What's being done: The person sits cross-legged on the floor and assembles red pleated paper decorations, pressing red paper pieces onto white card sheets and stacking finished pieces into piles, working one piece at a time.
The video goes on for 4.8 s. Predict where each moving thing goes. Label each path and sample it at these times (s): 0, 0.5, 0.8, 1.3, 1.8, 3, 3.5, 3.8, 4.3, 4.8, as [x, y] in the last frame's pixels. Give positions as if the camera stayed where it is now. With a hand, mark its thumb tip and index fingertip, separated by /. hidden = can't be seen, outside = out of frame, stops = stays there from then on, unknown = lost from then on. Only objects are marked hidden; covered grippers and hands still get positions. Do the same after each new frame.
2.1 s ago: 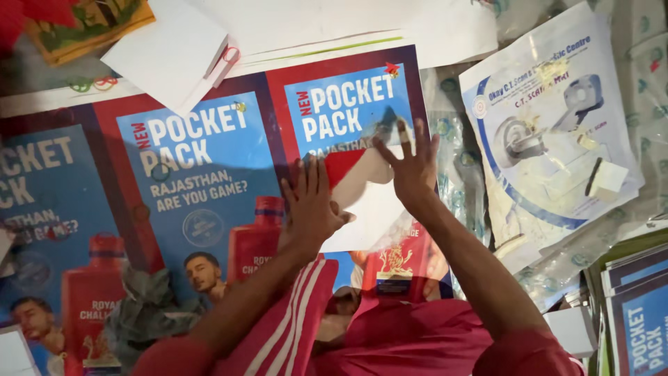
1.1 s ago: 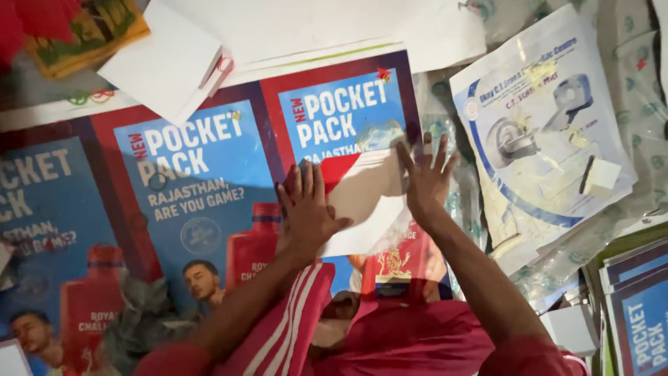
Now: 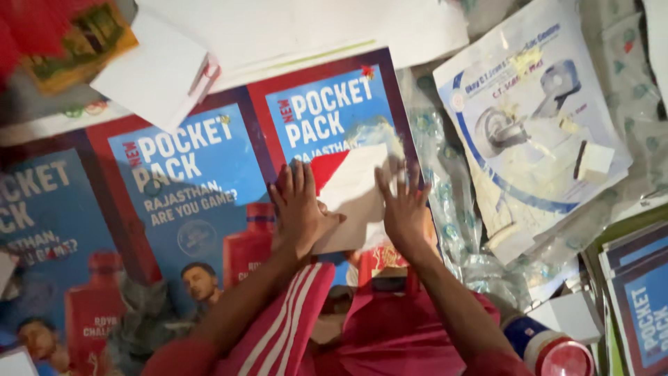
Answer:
stack of red and white paper cards: [350, 198] [356, 197] [352, 195] [352, 198] [353, 201] [356, 201] [360, 207] [348, 202] [351, 204] [339, 166]
left hand: [347, 217]/[305, 165] [347, 216]/[306, 162] [346, 216]/[305, 163] [346, 222]/[307, 170] [348, 223]/[307, 170] [353, 224]/[314, 172] [338, 166]/[334, 161] [331, 167]/[328, 160] [327, 188]/[332, 166] [311, 158]/[311, 142]
right hand: [394, 208]/[380, 172] [409, 161]/[391, 129] [372, 248]/[356, 222] [373, 271]/[354, 240] [359, 277]/[364, 237] [408, 176]/[393, 150] [417, 174]/[414, 132] [434, 249]/[460, 211] [439, 289]/[468, 266] [431, 229]/[470, 197]

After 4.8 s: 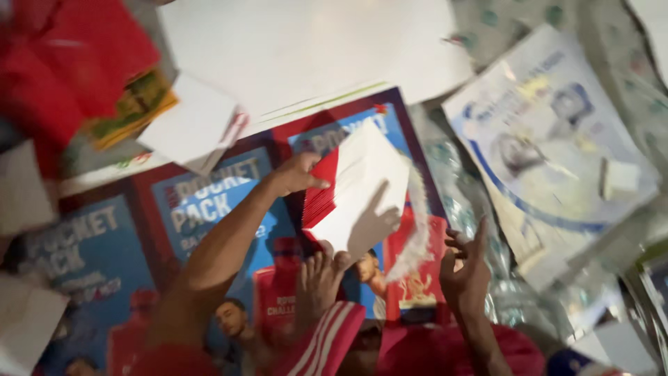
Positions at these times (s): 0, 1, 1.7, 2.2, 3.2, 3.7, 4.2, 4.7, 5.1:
stack of red and white paper cards: [355, 193] outside outside outside outside [333, 5] stops
left hand: [328, 187]/[327, 171] outside outside outside outside outside outside [242, 204]/[223, 183] [219, 344]/[167, 341]
right hand: [451, 251]/[488, 218] [312, 4]/outside [323, 7]/outside outside outside outside outside [440, 131]/[430, 90] [474, 223]/[458, 189]

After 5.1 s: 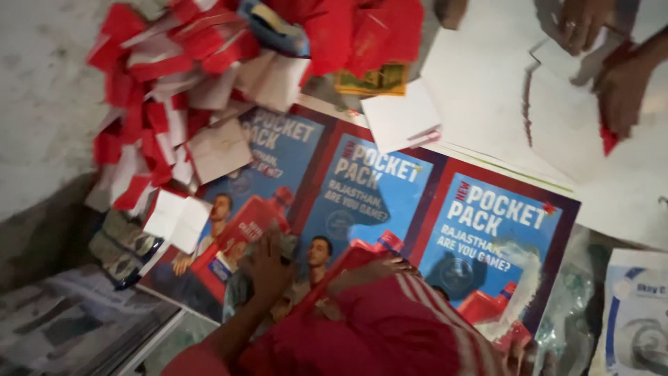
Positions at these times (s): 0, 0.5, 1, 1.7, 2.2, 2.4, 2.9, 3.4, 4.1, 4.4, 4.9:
crumpled grey cloth rag: [256, 277] [458, 261] [500, 273] [460, 309] [482, 320] [487, 327] [460, 313] [451, 309] [425, 277] [355, 261] [245, 238]
left hand: [291, 264]/[272, 234] [440, 214]/[458, 225] [470, 236]/[478, 234] [439, 236]/[441, 251] [453, 266]/[445, 272] [450, 281]/[458, 280] [437, 266]/[445, 253] [393, 292]/[403, 285] [367, 283]/[372, 277] [337, 254]/[337, 247] [294, 276]/[292, 274]
right hand: [548, 357]/[553, 322] [421, 290]/[450, 261] [450, 311]/[462, 270] [406, 308]/[427, 283] [420, 315]/[460, 298] [410, 311]/[463, 294] [423, 312]/[437, 290] [446, 356]/[467, 333] outside [470, 360]/[454, 345] [465, 250]/[463, 252]

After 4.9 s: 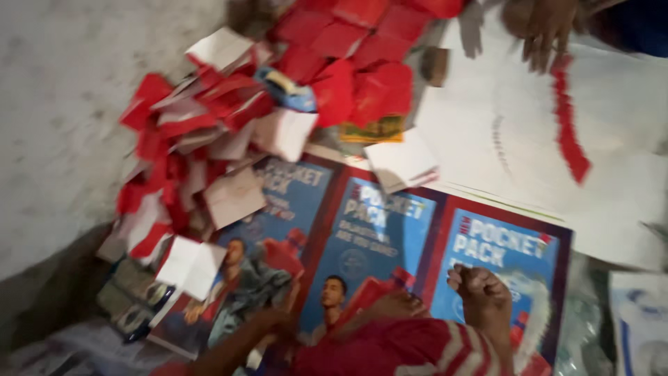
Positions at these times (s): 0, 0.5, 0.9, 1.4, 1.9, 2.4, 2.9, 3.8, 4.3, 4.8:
bundle of white cards with red flaps: hidden [245, 102] [248, 101] [457, 252] [445, 300] [448, 304] [452, 303] [452, 302] [412, 295] [422, 304]
left hand: [302, 319]/[298, 318] [243, 101]/[263, 113] [236, 99]/[243, 101] [444, 256]/[440, 240] [435, 299]/[445, 290] [433, 299]/[449, 292] [434, 297]/[449, 289] [437, 297]/[453, 290] [409, 307]/[427, 288] [412, 300]/[434, 284]
right hand: [472, 279]/[470, 282] [385, 209]/[382, 223] [433, 236]/[421, 252] [513, 341]/[497, 343] outside [611, 346]/[611, 368] [588, 348]/[585, 346] [472, 338]/[502, 315] [407, 310]/[427, 289] [468, 311]/[456, 302]

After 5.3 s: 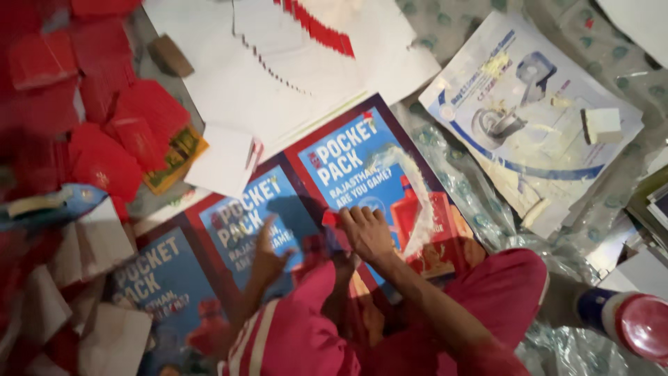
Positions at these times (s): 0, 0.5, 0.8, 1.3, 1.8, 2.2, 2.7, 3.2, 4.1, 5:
bundle of white cards with red flaps: [339, 225] [350, 228] [351, 233] [335, 229] [341, 237] [349, 247] [348, 247] [358, 226] [341, 224] [345, 232]
left hand: [299, 247]/[273, 213] [344, 226]/[354, 215] [343, 238]/[348, 220] [339, 233]/[336, 223] [328, 234]/[322, 225] [335, 238]/[331, 230] [335, 237]/[333, 230] [344, 230]/[348, 212] [338, 229]/[336, 223] [331, 219]/[325, 218]
right hand: [339, 224]/[344, 212] [363, 230]/[361, 216] [352, 242]/[359, 220] [348, 240]/[347, 209] [365, 234]/[363, 225] [360, 238]/[367, 236] [376, 257]/[367, 229] [366, 236]/[365, 210] [364, 224]/[366, 206] [359, 219]/[367, 211]

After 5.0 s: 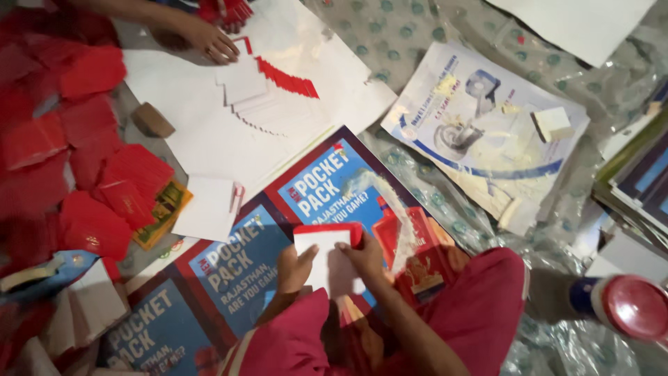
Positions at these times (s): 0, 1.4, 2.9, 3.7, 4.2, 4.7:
small glue-stained white card: [517, 217] [517, 217] [517, 217] [536, 201] [521, 184] [514, 183]
right hand: [340, 242]/[347, 233] [343, 244]/[352, 232] [548, 167]/[551, 167] [544, 190]/[548, 194] [515, 180]/[518, 183] [502, 181]/[509, 180]

